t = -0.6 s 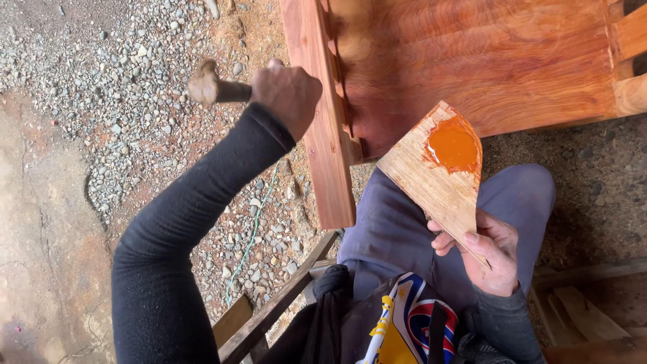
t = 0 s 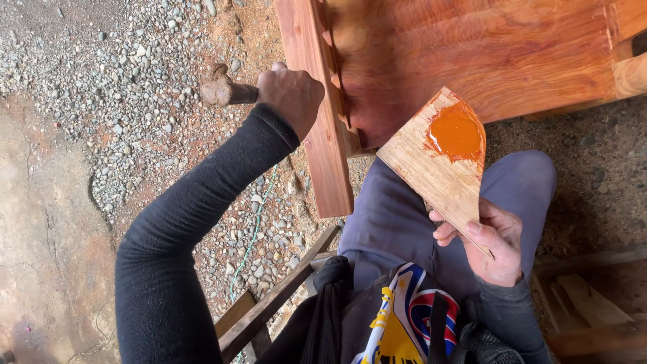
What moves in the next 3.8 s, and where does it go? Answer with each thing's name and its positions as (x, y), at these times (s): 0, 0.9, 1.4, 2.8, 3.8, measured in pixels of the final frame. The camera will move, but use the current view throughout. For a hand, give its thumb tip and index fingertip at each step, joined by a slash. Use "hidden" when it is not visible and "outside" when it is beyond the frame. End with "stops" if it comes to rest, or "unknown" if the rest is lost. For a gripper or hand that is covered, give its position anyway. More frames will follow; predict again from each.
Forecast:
wooden-handled chisel: (253, 94) (258, 84) (264, 87) (264, 96) (257, 119)
left hand: (307, 95)/(300, 103) (312, 83)/(305, 91) (316, 91)/(309, 99) (316, 96)/(312, 102) (311, 123)/(305, 130)

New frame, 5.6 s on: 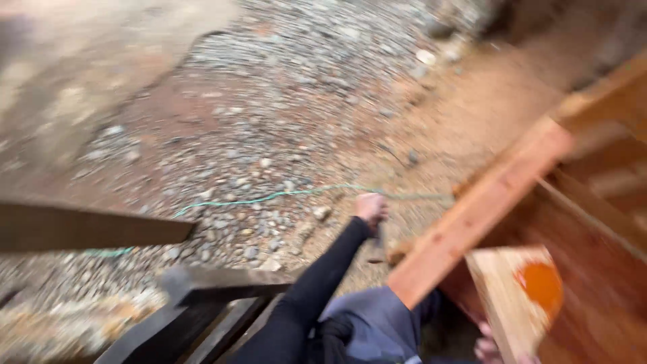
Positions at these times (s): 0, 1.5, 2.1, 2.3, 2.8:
wooden-handled chisel: (379, 239) (442, 199) (528, 189) (563, 187) (576, 195)
plywood palette with orange putty: (516, 296) (549, 299) (557, 287) (551, 288) (549, 290)
left hand: (381, 195)/(381, 198) (464, 207)/(480, 200) (554, 241)/(549, 231) (582, 246)/(580, 231) (586, 253)/(591, 235)
right hand: (531, 363)/(511, 317) outside/(528, 336) (538, 346)/(526, 325) (536, 347)/(523, 327) (539, 351)/(524, 328)

